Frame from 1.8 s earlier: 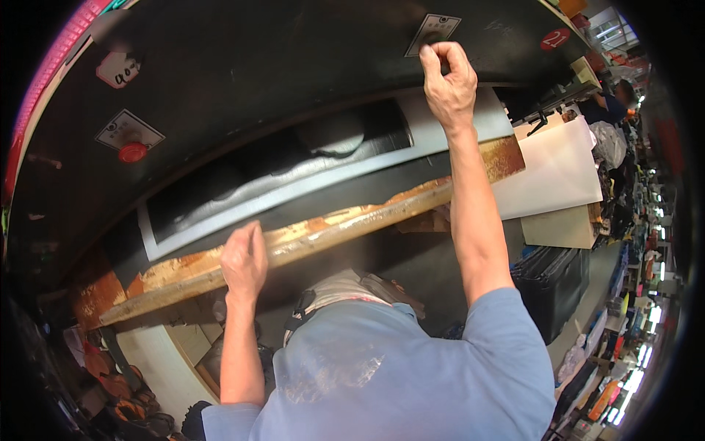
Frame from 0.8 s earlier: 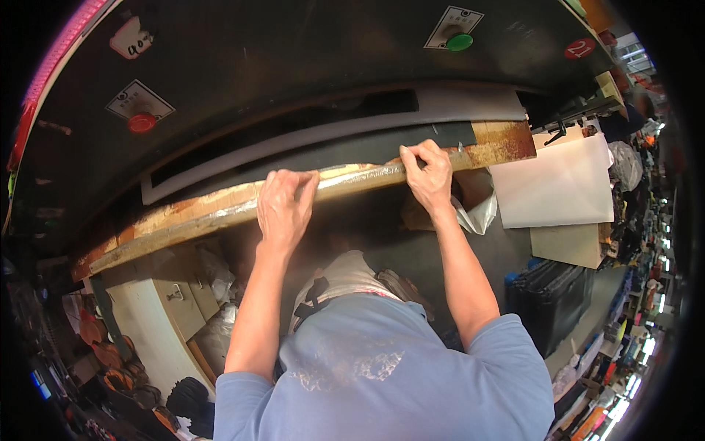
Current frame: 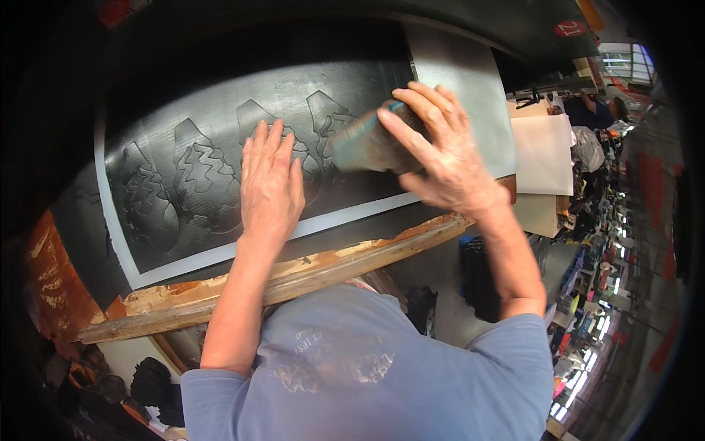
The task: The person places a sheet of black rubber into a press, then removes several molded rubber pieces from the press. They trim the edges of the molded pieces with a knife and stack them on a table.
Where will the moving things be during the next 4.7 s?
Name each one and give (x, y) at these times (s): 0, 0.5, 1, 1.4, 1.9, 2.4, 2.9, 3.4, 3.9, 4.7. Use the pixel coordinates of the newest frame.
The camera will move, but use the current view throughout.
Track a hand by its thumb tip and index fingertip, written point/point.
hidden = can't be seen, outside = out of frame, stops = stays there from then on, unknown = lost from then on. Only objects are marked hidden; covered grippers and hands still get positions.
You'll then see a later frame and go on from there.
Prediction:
sole-shaped metal cutting die: (374, 140) (389, 120) (380, 104) (389, 95) hidden hidden hidden (388, 135) (398, 114) (463, 154)
sliding wooden press table: (303, 276) (303, 276) (303, 276) (314, 246) (318, 162) (312, 129) (283, 145) (324, 228) (287, 284) (287, 284)
left hand: (292, 163)/(289, 137) (283, 165)/(282, 139) (263, 204)/(272, 188) (294, 252)/(292, 256) (258, 189)/(251, 204) (297, 136)/(283, 141) (297, 143)/(274, 169) (343, 240)/(340, 258) (287, 239)/(280, 233) (113, 181)/(115, 170)
right hand: (413, 163)/(388, 111) (379, 165)/(401, 122) (376, 148)/(389, 107) (390, 131)/(414, 100) (432, 123)/(432, 129) (390, 117)/(390, 126) (361, 163)/(359, 151) (376, 173)/(400, 122) (380, 150)/(403, 101) (235, 160)/(232, 125)

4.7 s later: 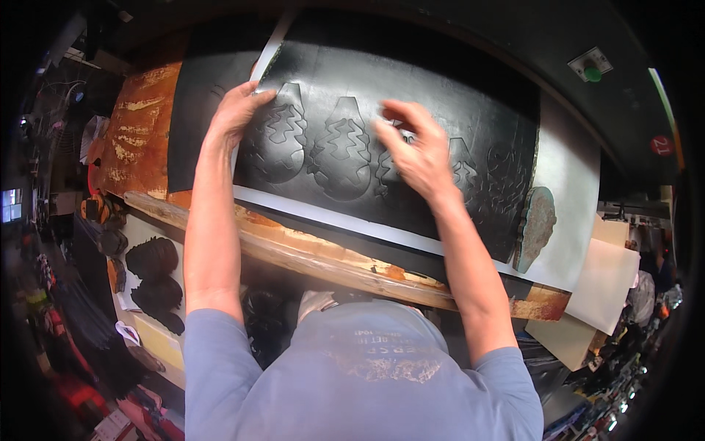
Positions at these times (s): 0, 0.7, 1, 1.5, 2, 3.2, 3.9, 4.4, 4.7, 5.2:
black rubber sole pieces: (280, 135) (349, 169) (353, 154) (351, 158) (418, 164) (492, 198) (463, 189) (517, 254) (478, 230) (495, 184)
left hand: (271, 91)/(273, 87) (280, 112)/(290, 106) (319, 106)/(314, 103) (320, 102)/(324, 97) (378, 130)/(372, 130) (420, 145)/(417, 152) (451, 145)/(445, 138) (489, 253)/(499, 220) (483, 205)/(483, 210) (479, 182)/(474, 188)
right hand: (379, 130)/(388, 108) (357, 135)/(360, 132) (350, 128)/(361, 107) (350, 129)/(359, 114) (413, 133)/(428, 127) (499, 171)/(503, 173) (455, 168)/(474, 142) (543, 241)/(553, 228) (521, 250)/(528, 215) (510, 204)/(522, 181)

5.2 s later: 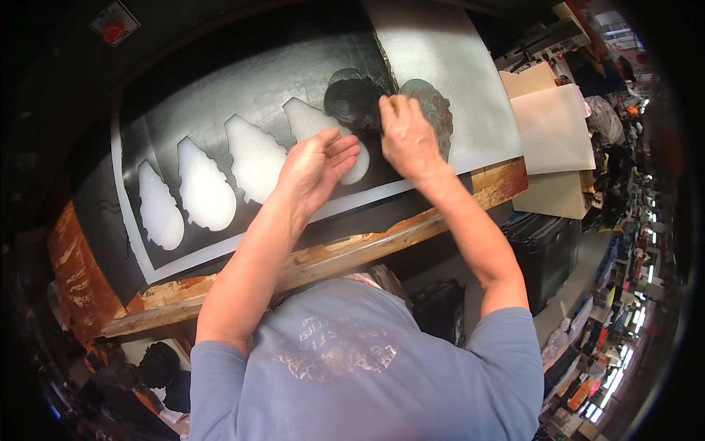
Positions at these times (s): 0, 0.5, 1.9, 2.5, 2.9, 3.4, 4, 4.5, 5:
sole-shaped metal cutting die: (430, 115) (430, 115) (430, 115) hidden hidden hidden (430, 110) (429, 117) (334, 118)
black rubber sheet: (251, 116) (251, 116) (251, 116) (251, 116) (251, 116) (251, 116) (251, 116) (247, 127) (235, 168)
black rubber sole pieces: (361, 116) (361, 106) (287, 195) (181, 311) (212, 412) (204, 405) (204, 405) hidden hidden
left hand: (334, 128)/(342, 134) (349, 117)/(361, 121) (237, 207)/(233, 174) (183, 342)/(169, 327) (216, 419)/(214, 417) (216, 404)/(223, 398) (316, 215)/(303, 190) (310, 229)/(296, 222) (331, 299)/(328, 288)
right hand: (390, 123)/(385, 94) (366, 131)/(387, 103) (322, 137)/(311, 124) (183, 318)/(165, 292) (171, 286)/(170, 282) (174, 302)/(164, 304) (415, 124)/(447, 93) (414, 124)/(435, 90) (317, 110)/(339, 64)

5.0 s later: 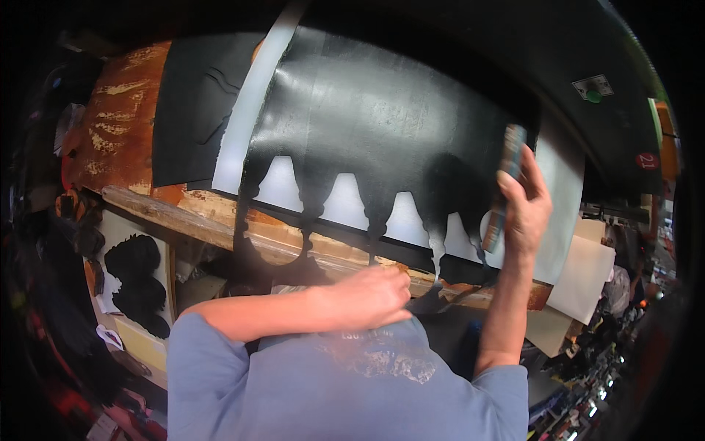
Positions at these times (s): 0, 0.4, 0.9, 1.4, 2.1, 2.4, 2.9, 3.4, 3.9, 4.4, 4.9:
sole-shaped metal cutting die: (504, 187) (314, 114) (313, 111) (305, 106) hidden hidden hidden (294, 97) (366, 110) (365, 114) (360, 125)
sliding wooden press table: (331, 256) (331, 256) (331, 256) (329, 247) (344, 210) (333, 204) (312, 213) (299, 224) (299, 224) (320, 231) (354, 229)
left hand: (398, 310)/(397, 299) (268, 135)/(268, 107) (280, 140)/(279, 113) (278, 217)/(278, 218) (299, 193)/(289, 195) (298, 187)/(288, 194) (302, 204)/(296, 201) (259, 124)/(264, 96) (261, 132)/(268, 105) (291, 212)/(296, 199) (298, 202)/(297, 202)
right hand: (500, 173)/(519, 147) (296, 120)/(340, 72) (304, 146)/(322, 91) (384, 149)/(398, 128) (451, 200)/(454, 208) (440, 187)/(443, 202) (420, 180)/(424, 182) (280, 122)/(315, 75) (346, 137)/(381, 97) (349, 162)/(393, 113) (565, 178)/(549, 177)

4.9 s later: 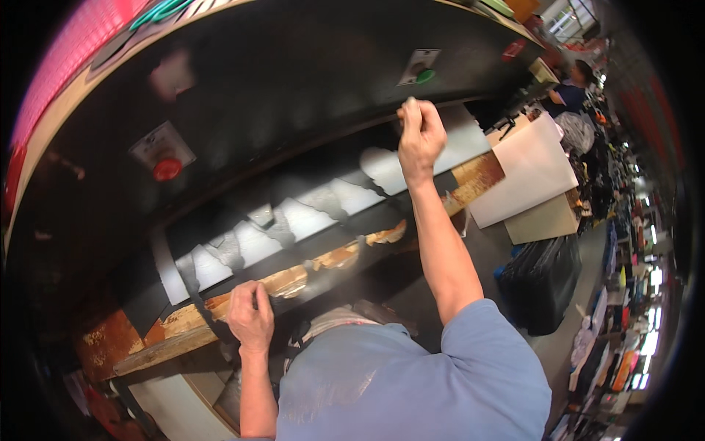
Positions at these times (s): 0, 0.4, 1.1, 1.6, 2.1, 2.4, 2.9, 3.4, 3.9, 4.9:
sole-shaped metal cutting die: (258, 207) (258, 207) (258, 207) (258, 207) (258, 207) (261, 177) (297, 166) (328, 167) (299, 174) (299, 174)
sliding wooden press table: (314, 276) (330, 229) (365, 195) (349, 205) (373, 252) (335, 284) (335, 284) (335, 284) (354, 265) (344, 227)
left hand: (258, 286)/(256, 286) (239, 259)/(235, 257) (319, 206)/(305, 213) (306, 214)/(298, 229) (396, 239)/(396, 237) (266, 225)/(270, 203) (241, 209)/(240, 187) (243, 206)/(242, 185) (328, 258)/(327, 259) (343, 194)/(332, 211)
right hand: (411, 99)/(403, 111) (410, 161)/(412, 174) (407, 169)/(407, 167) (409, 184)/(408, 187) (420, 176)/(420, 167) (268, 209)/(272, 159) (304, 191)/(301, 138) (324, 188)/(323, 146) (394, 120)/(394, 121) (392, 184)/(401, 183)

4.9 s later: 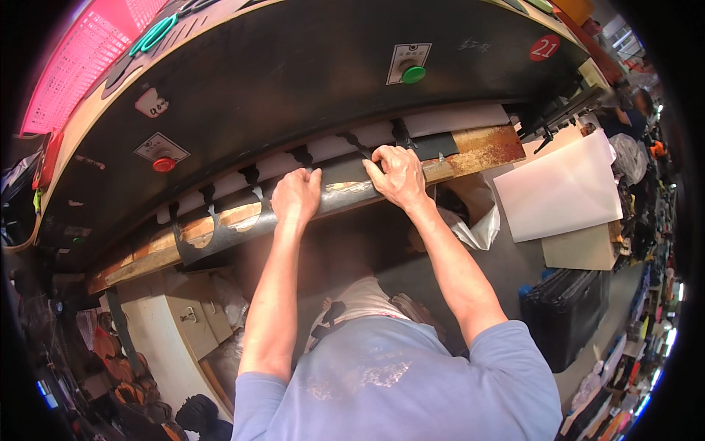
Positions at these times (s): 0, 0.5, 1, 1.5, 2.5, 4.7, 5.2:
sole-shaped metal cutting die: (297, 151) (297, 151) (277, 196) (348, 169) (324, 161) (324, 161) (348, 136)
sliding wooden press table: (314, 202) (314, 235) (299, 292) (299, 292) (317, 281) (379, 233) (321, 253)
left hand: (317, 170)/(308, 186) (322, 217)/(318, 224) (254, 222)/(250, 203) (273, 219)/(263, 196) (300, 278)/(299, 274) (343, 230)/(338, 243) (333, 227)/(330, 216)
right hand: (369, 165)/(380, 165) (378, 174)/(387, 169) (269, 222)/(272, 178) (334, 167)/(361, 145) (384, 139)/(386, 141) (397, 222)/(399, 218) (325, 156)/(353, 117)

